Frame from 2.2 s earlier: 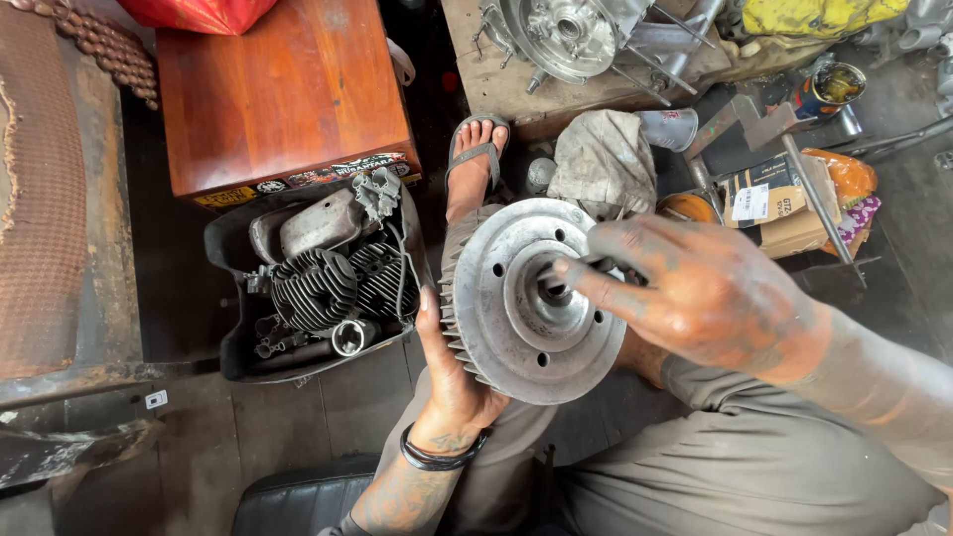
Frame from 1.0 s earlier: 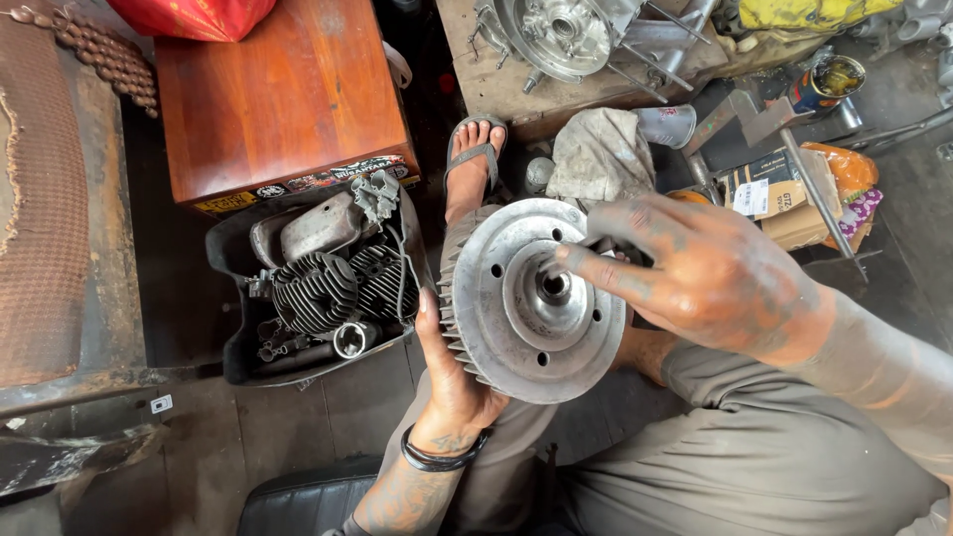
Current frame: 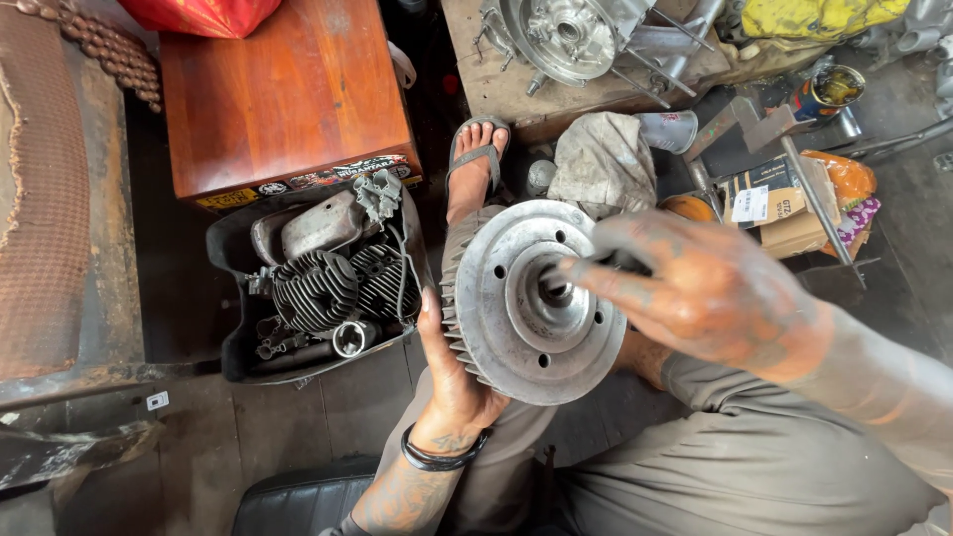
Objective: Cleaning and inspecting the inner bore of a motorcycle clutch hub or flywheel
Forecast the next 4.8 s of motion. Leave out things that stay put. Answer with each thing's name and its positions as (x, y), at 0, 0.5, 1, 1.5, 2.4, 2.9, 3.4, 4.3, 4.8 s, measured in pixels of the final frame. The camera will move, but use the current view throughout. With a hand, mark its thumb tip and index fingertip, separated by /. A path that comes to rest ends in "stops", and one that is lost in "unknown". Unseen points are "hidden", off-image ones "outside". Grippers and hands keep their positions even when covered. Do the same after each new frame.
small folded piece of gray sandpaper: (608, 264) (618, 255) (619, 258) (629, 245) (560, 257) (587, 253) (586, 256) (558, 307) (557, 306)
right hand: (603, 274)/(566, 264) (590, 270)/(564, 254) (603, 266)/(568, 258) (610, 260)/(580, 254) (585, 269)/(561, 245) (618, 247)/(549, 260) (573, 307)/(549, 282) (594, 321)/(549, 300) (593, 314)/(550, 296)

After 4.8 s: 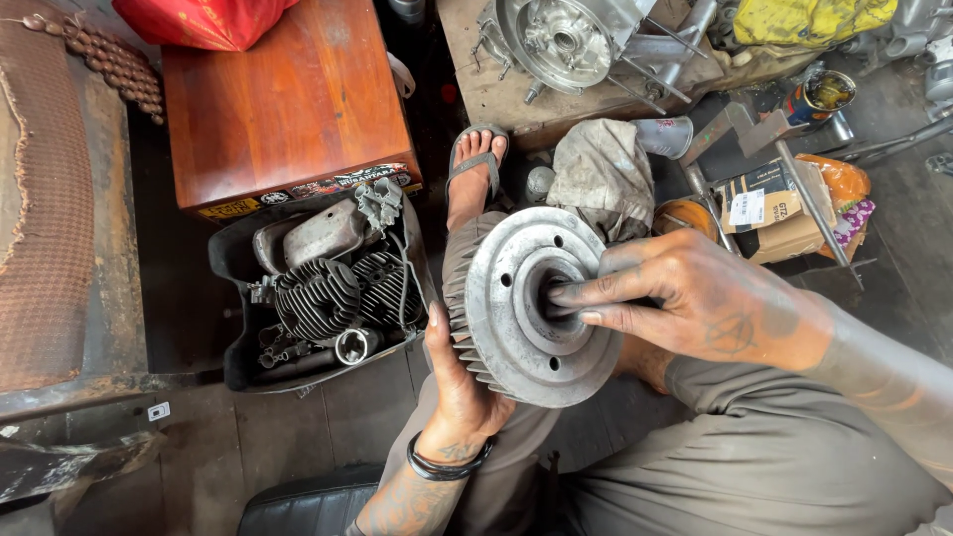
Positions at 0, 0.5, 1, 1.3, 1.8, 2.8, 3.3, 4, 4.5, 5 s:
small folded piece of gray sandpaper: (558, 308) (550, 285) (550, 286) (543, 272) (542, 285) (589, 259) (579, 271) (585, 259) (589, 256) (576, 307)
right hand: (593, 315)/(551, 298) (584, 307)/(553, 277) (590, 295)/(553, 277) (582, 281)/(544, 258) (577, 299)/(546, 275) (601, 279)/(562, 268) (608, 286)/(556, 283) (600, 279)/(550, 271) (614, 278)/(566, 272) (615, 309)/(581, 302)

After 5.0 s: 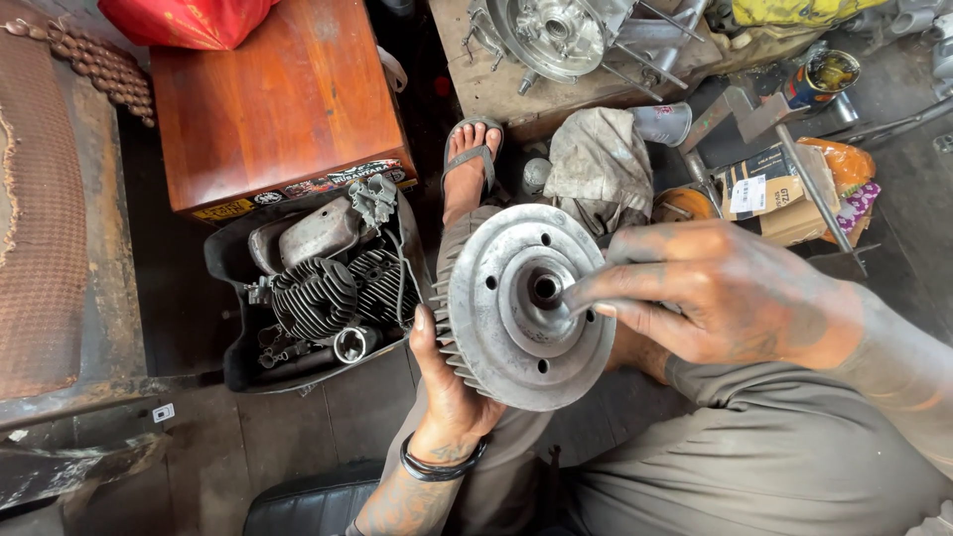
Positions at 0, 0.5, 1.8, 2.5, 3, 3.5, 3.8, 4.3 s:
round finned metal cylinder head: (527, 308) (536, 309) (550, 307) (522, 300) (533, 305) (537, 304) (544, 314) (533, 303)
small folded piece of gray sandpaper: (569, 305) (582, 277) (611, 260) (573, 248) (584, 253) (575, 254) (595, 265) (569, 254)
left hand: (415, 313)/(490, 264) (430, 318)/(500, 263) (455, 323)/(522, 269) (414, 324)/(488, 260) (437, 322)/(507, 266) (439, 316)/(507, 268) (454, 329)/(526, 281) (431, 316)/(506, 262)
right hand: (609, 306)/(573, 299) (603, 286)/(574, 275) (592, 284)/(642, 285) (546, 263)/(604, 247) (562, 272)/(596, 252) (559, 270)/(598, 261) (567, 283)/(608, 279) (552, 266)/(590, 253)

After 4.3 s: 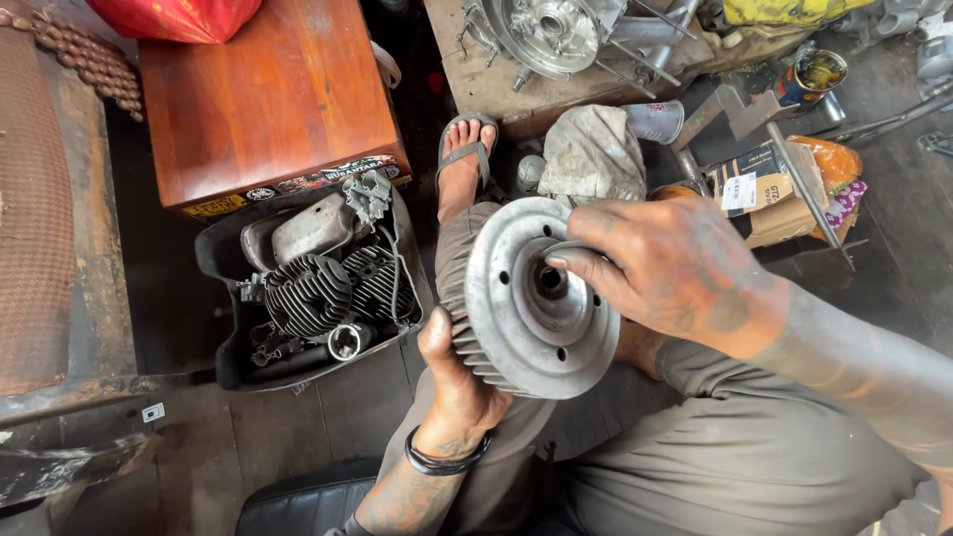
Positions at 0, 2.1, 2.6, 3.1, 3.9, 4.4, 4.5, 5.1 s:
round finned metal cylinder head: (535, 298) (388, 427) (609, 249) (621, 281) (617, 306) (601, 292) (597, 296) (609, 286)
small folded piece of gray sandpaper: (570, 249) hidden hidden hidden (672, 293) (663, 277) (656, 281) (664, 329)
left hand: (433, 311)/(506, 257) (381, 440)/(413, 299) (517, 240)/(583, 224) (541, 254)/(593, 256) (613, 309)/(601, 247) (621, 359)/(585, 256) (614, 366)/(581, 252) (630, 314)/(590, 231)

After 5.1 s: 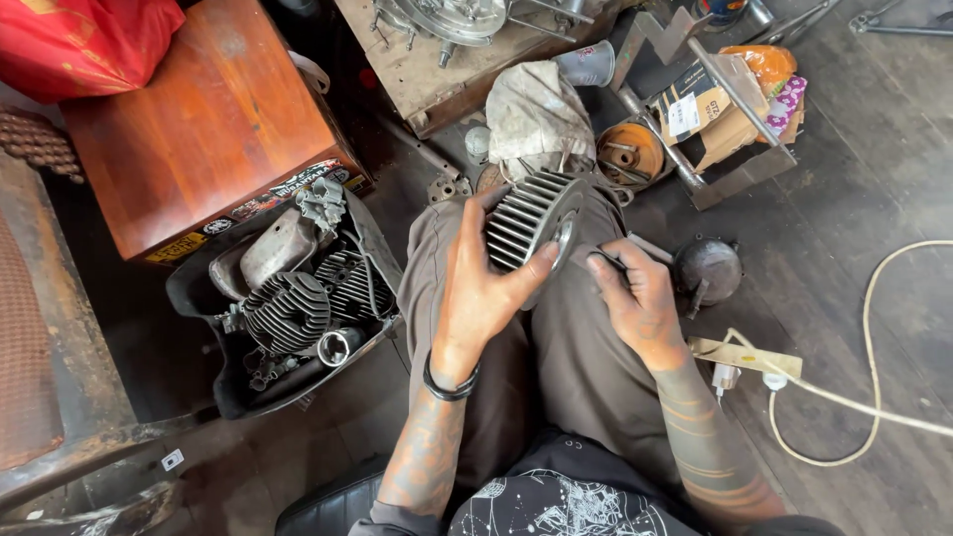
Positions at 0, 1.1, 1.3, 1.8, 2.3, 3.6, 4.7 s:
small folded piece of gray sandpaper: (608, 261) (574, 227) (573, 226) (572, 228) (572, 220) (575, 232) (575, 237)
right hand: (591, 256)/(592, 272) (572, 224)/(577, 229) (568, 232)/(577, 223) (572, 238)/(583, 233) (568, 230)/(584, 228) (568, 237)/(565, 232) (561, 234)/(559, 231)

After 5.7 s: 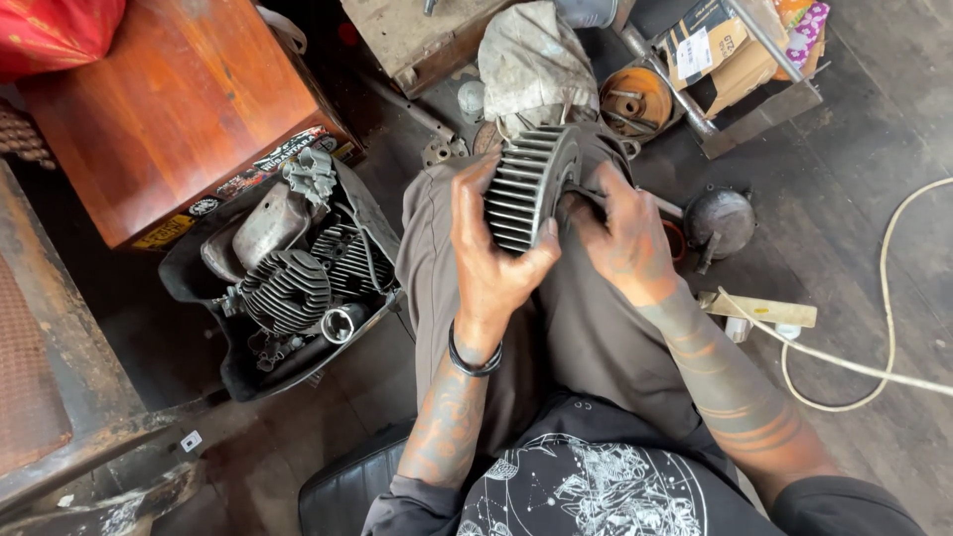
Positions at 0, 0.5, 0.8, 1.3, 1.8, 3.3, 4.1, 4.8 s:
small folded piece of gray sandpaper: (587, 197) (584, 196) (578, 184) (573, 183) (576, 182) (580, 203) (588, 193) (580, 195)
right hand: (569, 199)/(575, 190) (564, 192)/(579, 191) (573, 187)/(590, 188) (576, 189)/(585, 193) (570, 189)/(589, 193) (582, 203)/(575, 220) (571, 193)/(578, 200) (571, 199)/(581, 204)

